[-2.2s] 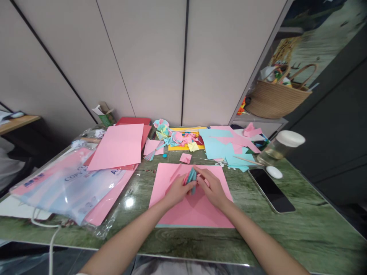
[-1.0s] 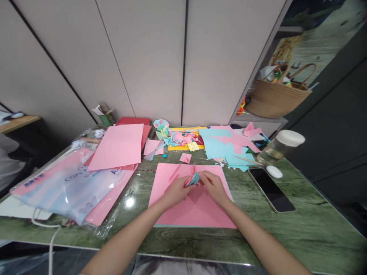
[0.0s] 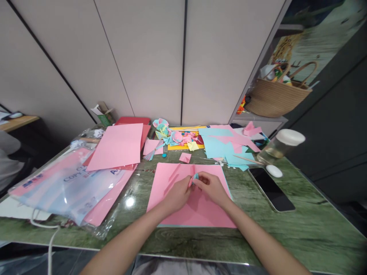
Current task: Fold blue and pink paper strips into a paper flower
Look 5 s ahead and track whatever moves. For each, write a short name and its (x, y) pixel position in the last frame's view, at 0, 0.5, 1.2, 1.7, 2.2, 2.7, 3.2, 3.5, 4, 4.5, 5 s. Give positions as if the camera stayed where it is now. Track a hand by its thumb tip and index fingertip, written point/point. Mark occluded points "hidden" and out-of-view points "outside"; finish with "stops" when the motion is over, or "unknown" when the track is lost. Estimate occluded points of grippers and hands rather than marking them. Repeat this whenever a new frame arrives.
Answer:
bunch of folded pink paper strips: (190, 182) (189, 181) (188, 181) (177, 177) (192, 181) (194, 182) (182, 184) (182, 184) (171, 168) (189, 176) (190, 186)
folded blue paper strip: (196, 177) (195, 181) (197, 179) (208, 181) (209, 176) stops
small bunch of folded blue paper strips: (197, 177) (197, 178) (199, 178) (213, 182) (213, 178) stops
left hand: (192, 186)/(195, 186) (195, 183)/(197, 187) (195, 184)/(194, 186) (181, 169)/(184, 169) (191, 176)/(196, 184) (194, 180)/(195, 191) (185, 172)/(188, 176) (185, 173)/(187, 179) (173, 170)/(168, 170) (188, 180)/(185, 183) (188, 173)/(190, 184)
right hand: (195, 181)/(195, 183) (201, 177)/(201, 182) (205, 171)/(207, 178) (214, 170)/(215, 168) (203, 173)/(199, 169) (197, 176)/(194, 179) (184, 195)/(185, 172) (185, 192)/(184, 172) (196, 178)/(194, 167) (197, 175)/(196, 168) (202, 178)/(199, 178)

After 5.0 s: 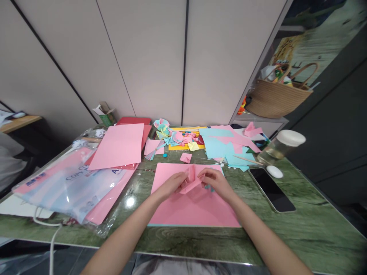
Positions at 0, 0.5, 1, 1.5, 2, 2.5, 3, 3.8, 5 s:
bunch of folded pink paper strips: (190, 186) (192, 183) (185, 183) (185, 184) (186, 183) (194, 182) (191, 177) (192, 176) (184, 167)
left hand: (189, 172)/(190, 184) (196, 183)/(193, 191) (190, 180)/(191, 180) (188, 176)/(189, 181) (191, 179)/(188, 186) (192, 191)/(193, 189) (190, 175)/(186, 182) (193, 182)/(188, 184) (184, 171)/(185, 175)
right hand: (202, 178)/(199, 178) (198, 180)/(197, 172) (189, 191)/(190, 167) (184, 196)/(186, 172) (186, 196)/(187, 168) (200, 172)/(192, 170) (202, 170)/(194, 172) (195, 180)/(196, 183) (195, 166)/(196, 170)

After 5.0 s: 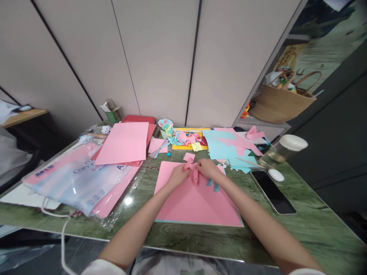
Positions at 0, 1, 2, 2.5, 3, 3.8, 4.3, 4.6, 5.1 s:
bunch of folded pink paper strips: (188, 166) (188, 167) (190, 169) (195, 175) stops
left hand: (188, 170)/(189, 174) (194, 174)/(196, 174) (201, 176)/(198, 176) (203, 181)/(203, 178) (202, 178)/(200, 182) (200, 181)/(202, 182) (198, 178)/(201, 177) (199, 178)/(202, 177) (201, 180)/(203, 180)

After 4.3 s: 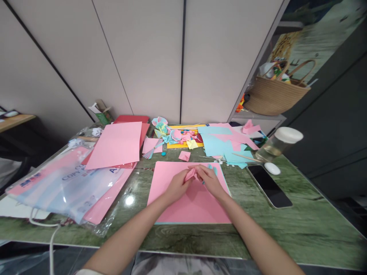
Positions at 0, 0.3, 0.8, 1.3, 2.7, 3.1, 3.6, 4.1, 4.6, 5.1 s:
bunch of folded pink paper strips: (191, 174) (191, 174) (191, 174) (188, 176) (180, 174) (178, 172) (177, 171) (176, 170) (176, 170) (182, 172)
folded pink paper strip: (194, 175) (195, 175) (195, 175) (194, 181) (205, 172) (204, 171) (203, 170) (204, 170) (202, 169) (198, 180)
left hand: (192, 178)/(196, 176) (193, 177)/(197, 176) (196, 180)/(198, 179) (196, 182)/(200, 181) (194, 181)/(195, 178) (193, 179)/(195, 176) (191, 179)/(193, 176) (191, 178)/(193, 174) (190, 177)/(192, 175) (193, 182)/(189, 184)
right hand: (198, 168)/(190, 167) (198, 167)/(190, 169) (199, 166)/(195, 171) (200, 166)/(197, 171) (215, 162)/(214, 166) (214, 161)/(213, 164) (215, 162)/(214, 164) (217, 160)/(214, 166) (215, 160)/(211, 163) (207, 164)/(205, 171)

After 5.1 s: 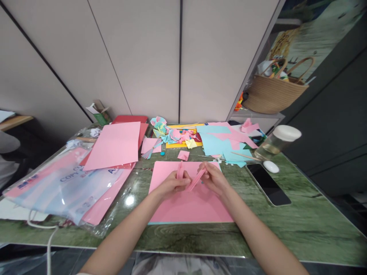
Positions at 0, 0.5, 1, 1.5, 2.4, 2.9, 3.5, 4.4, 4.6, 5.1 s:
folded blue paper strip: (204, 180) (204, 180) (205, 176) (194, 177) (192, 178) (192, 176) (191, 178) (191, 181) stops
folded pink paper strip: (196, 180) (190, 177) (184, 171) (188, 176) (187, 177) hidden hidden hidden hidden hidden
left hand: (191, 181)/(188, 183) (194, 182)/(190, 184) (188, 173)/(185, 177) (192, 174)/(190, 175) (193, 177)/(190, 178) (190, 172)/(190, 178) (189, 175)/(189, 182) (193, 179)/(194, 185) (194, 181)/(194, 187) (195, 181)/(196, 184)
right hand: (205, 163)/(203, 170) (204, 162)/(198, 166) (207, 167)/(211, 173) (196, 170)/(198, 176) (194, 171)/(196, 177) (195, 169)/(197, 175) (194, 172)/(196, 178) (194, 174)/(195, 177) (193, 175)/(195, 179) (196, 168)/(192, 172)

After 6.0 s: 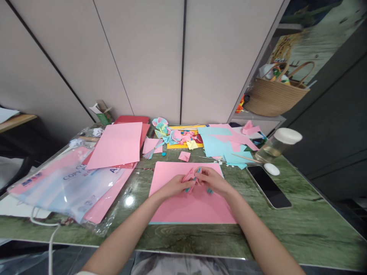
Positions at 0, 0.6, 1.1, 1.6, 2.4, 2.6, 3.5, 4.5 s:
bunch of folded pink paper strips: (189, 176) (191, 180) (189, 177) (189, 177) (186, 185) (185, 187) (187, 176) (186, 174)
folded blue paper strip: (193, 181) (197, 172) (192, 182) (191, 184) (191, 182) (190, 184) (193, 184) (190, 183)
left hand: (195, 183)/(194, 191) (195, 182)/(196, 186) (194, 181)/(187, 191) (195, 178)/(196, 190) (192, 177)/(190, 190) (193, 179)/(194, 188) (192, 178)/(188, 184) (189, 174)/(186, 180)

